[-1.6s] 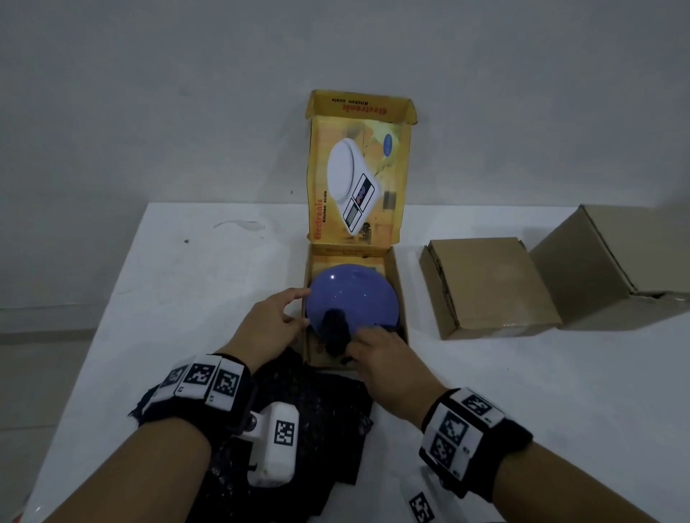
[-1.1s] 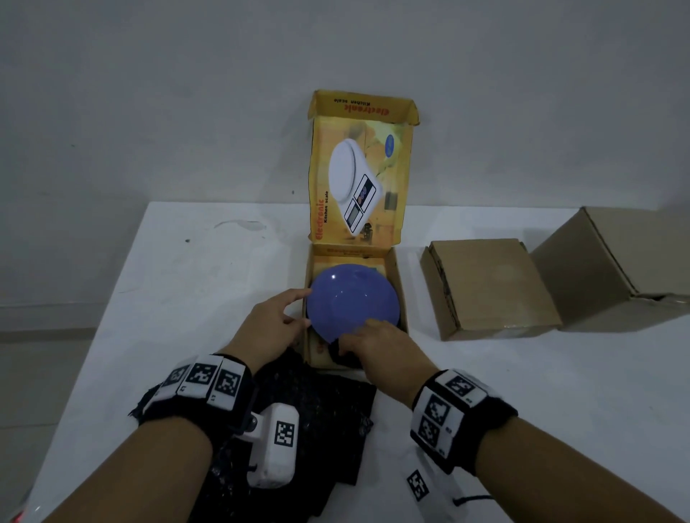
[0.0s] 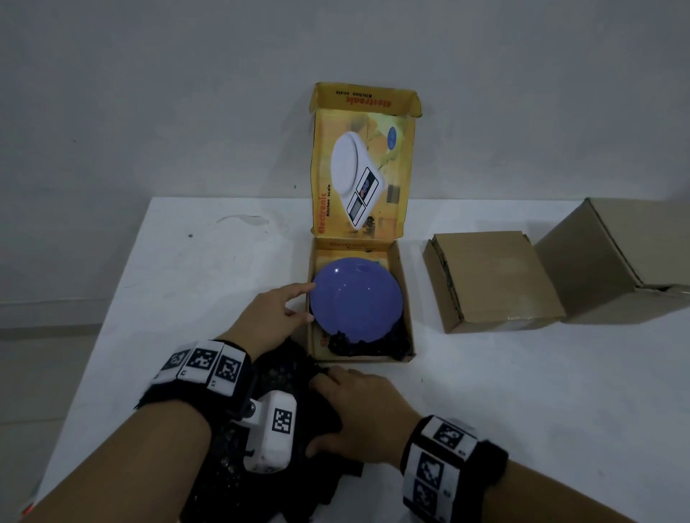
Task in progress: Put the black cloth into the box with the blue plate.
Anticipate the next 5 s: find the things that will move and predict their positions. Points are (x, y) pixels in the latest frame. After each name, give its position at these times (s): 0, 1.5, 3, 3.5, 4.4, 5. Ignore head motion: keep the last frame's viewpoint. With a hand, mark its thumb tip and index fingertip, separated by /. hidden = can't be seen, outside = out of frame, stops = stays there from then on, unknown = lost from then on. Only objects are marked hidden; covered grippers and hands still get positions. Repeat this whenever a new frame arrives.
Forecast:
small black cloth piece: (372, 345) (372, 345) (372, 345) (372, 345) (373, 345) (388, 343)
small black cloth piece: (315, 415) (325, 339) stops
small black cloth piece: hidden (345, 433) (345, 433) (345, 433) (345, 433) (344, 467)
left hand: (313, 314)/(317, 280) (306, 299)/(315, 282) (311, 307)/(316, 282) (311, 308)/(316, 282) (311, 309)/(316, 283) (311, 314)/(316, 283)
right hand: (309, 444)/(315, 392) (334, 340)/(326, 331) (335, 345)/(333, 346) (342, 335)/(321, 332) (377, 350)/(375, 324) (345, 459)/(329, 409)

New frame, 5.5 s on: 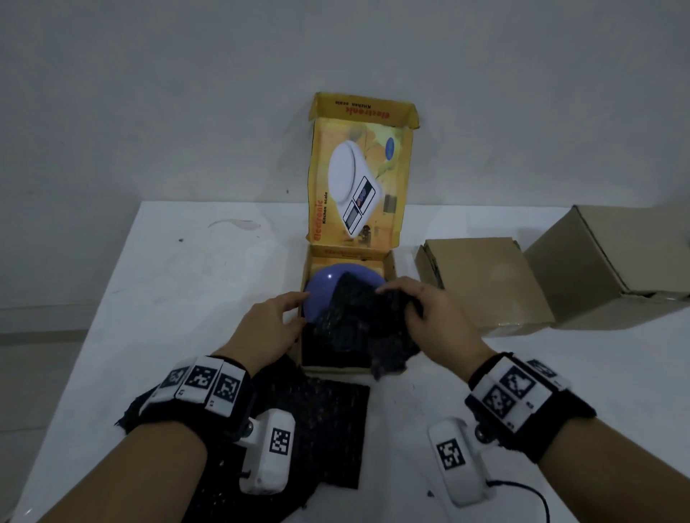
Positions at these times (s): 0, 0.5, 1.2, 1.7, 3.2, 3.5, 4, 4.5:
small black cloth piece: (364, 321) (373, 238) (353, 254) (344, 256) (374, 263) stops
small black cloth piece: (329, 431) (329, 431) (329, 431) (329, 431) (320, 420) (342, 323) (333, 219) (316, 257)
left hand: (304, 316)/(308, 289) (307, 297)/(315, 272) (303, 301)/(313, 272) (305, 299)/(314, 272) (302, 312)/(311, 291) (298, 315)/(309, 293) (301, 288)/(300, 265) (300, 291)/(301, 268)
right hand: (408, 303)/(380, 295) (385, 282)/(376, 251) (385, 260)/(376, 248) (369, 274)/(355, 261) (350, 428)/(345, 426) (382, 333)/(396, 332) (347, 284)/(320, 241) (325, 260)/(320, 243)

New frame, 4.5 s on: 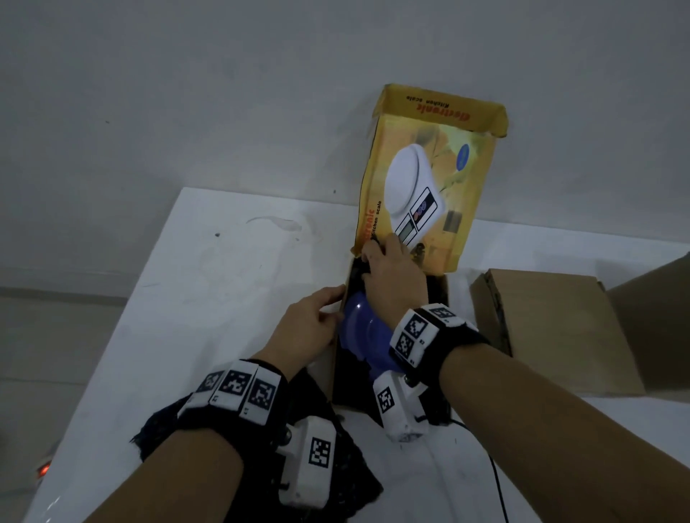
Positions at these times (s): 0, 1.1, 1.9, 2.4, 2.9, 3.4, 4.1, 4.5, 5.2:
small black cloth piece: (359, 272) (354, 280) (365, 270) (372, 278) stops
small black cloth piece: (345, 469) (345, 469) (345, 469) (345, 469) (309, 463) (373, 482) (386, 349) (378, 336) (377, 337)
large black cloth sheet: (259, 474) (259, 474) (259, 474) (259, 474) (290, 509) outside outside stops
left hand: (338, 311)/(342, 283) (341, 308)/(344, 285) (339, 310)/(345, 287) (305, 310)/(316, 293) (289, 363)/(290, 342) (329, 343)/(331, 320) (339, 328)/(349, 306) (350, 347)/(348, 307) (346, 350)/(348, 310)
right hand: (369, 277)/(366, 257) (367, 280)/(365, 280) (375, 301)/(365, 287) (338, 432)/(324, 422) outside/(308, 491) (433, 510)/(371, 480) (362, 372)/(380, 325) (356, 368)/(370, 313) (369, 384)/(368, 319)

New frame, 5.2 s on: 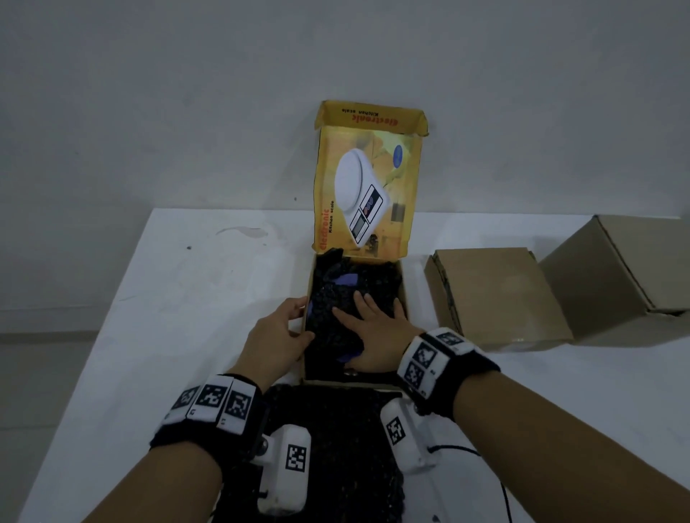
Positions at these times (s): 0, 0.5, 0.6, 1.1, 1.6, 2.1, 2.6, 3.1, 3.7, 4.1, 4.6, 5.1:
small black cloth piece: (340, 318) (340, 321) (340, 320) (346, 319) (345, 320) (353, 326) (353, 326) hidden hidden hidden hidden hidden
small black cloth piece: (343, 431) (343, 431) (343, 431) (343, 431) (343, 431) (339, 442) (371, 234) (341, 320) (337, 323) (342, 342) stops
small black cloth piece: hidden hidden hidden hidden hidden hidden (343, 444) (343, 444) (343, 444) (333, 449) (347, 410) (382, 225)
left hand: (314, 334)/(313, 298) (313, 333)/(314, 298) (312, 333)/(313, 298) (312, 331)/(313, 299) (312, 328)/(312, 296) (307, 330)/(309, 295) (308, 328)/(306, 304) (311, 318)/(310, 287) (315, 321)/(313, 282) (313, 330)/(307, 294) (312, 328)/(307, 294) (309, 325)/(306, 288)
right hand: (337, 361)/(333, 306) (336, 378)/(333, 311) (334, 377)/(330, 310) (379, 374)/(351, 314) (384, 367)/(351, 315) (344, 459)/(347, 432) (420, 270)/(405, 241) (326, 331)/(347, 284) (317, 349)/(342, 296) (336, 495)/(330, 426) (381, 383)/(372, 381) (382, 263)/(374, 249)

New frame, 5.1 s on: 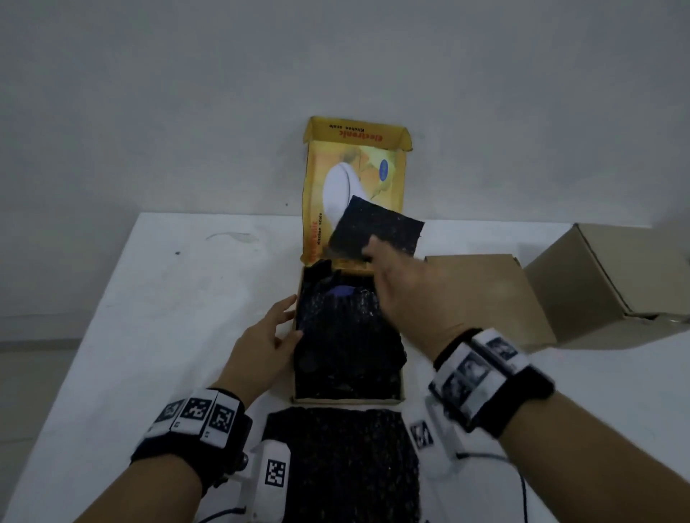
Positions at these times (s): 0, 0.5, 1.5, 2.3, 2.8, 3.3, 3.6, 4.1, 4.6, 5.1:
small black cloth piece: (375, 232) (350, 295) (332, 305) (344, 309) (344, 309) hidden hidden hidden hidden hidden
large black cloth sheet: (340, 467) (340, 467) (340, 467) (340, 467) (342, 518) (384, 313) (379, 299) (348, 319) (353, 320) (355, 321)
left hand: (302, 330)/(299, 293) (299, 328)/(303, 284) (300, 330)/(308, 305) (308, 343)/(303, 298) (315, 358)/(302, 302) (286, 313)/(303, 305) (288, 315)/(305, 305) (279, 308)/(300, 310) (305, 324)/(283, 269) (311, 328)/(310, 269)
right hand: (375, 269)/(368, 254) (328, 320)/(347, 269) (312, 357)/(313, 275) (338, 366)/(337, 348) (357, 467)/(345, 423) (408, 292)/(407, 285) (413, 268)/(414, 261) (361, 361)/(336, 349) (311, 372)/(325, 302) (360, 316)/(375, 278)

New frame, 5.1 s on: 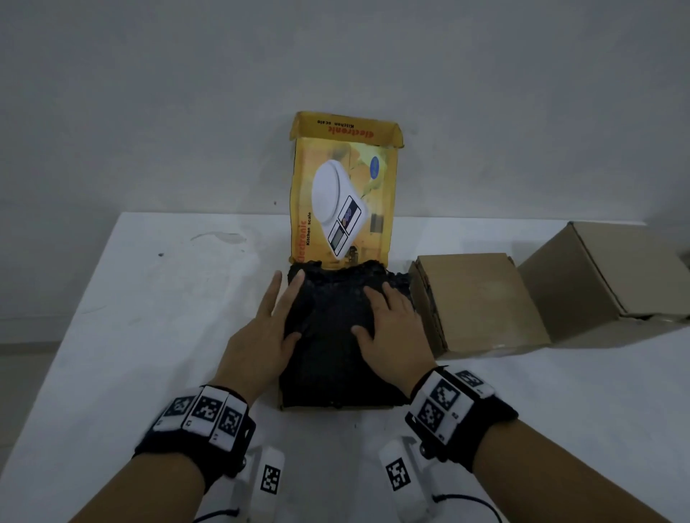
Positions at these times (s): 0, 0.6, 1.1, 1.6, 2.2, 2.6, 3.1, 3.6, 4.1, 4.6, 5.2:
large black cloth sheet: (343, 334) (335, 336) (337, 335) (339, 333) (338, 337) (335, 333) (338, 334) (333, 332) (322, 334) (326, 335) (337, 333)
left hand: (301, 333)/(299, 274) (301, 331)/(300, 282) (302, 329)/(296, 283) (303, 329)/(296, 281) (303, 337)/(297, 290) (303, 328)/(302, 279) (305, 331)/(301, 284) (306, 330)/(301, 282) (303, 331)/(297, 280) (299, 308)/(303, 283) (300, 304)/(302, 275)
right hand: (351, 321)/(366, 281) (339, 343)/(355, 282) (359, 311)/(363, 284) (394, 344)/(374, 325) (382, 393)/(369, 312) (370, 378)/(357, 311) (365, 395)/(346, 287) (340, 356)/(331, 269) (332, 356)/(308, 265) (318, 391)/(310, 281) (347, 393)/(334, 291)

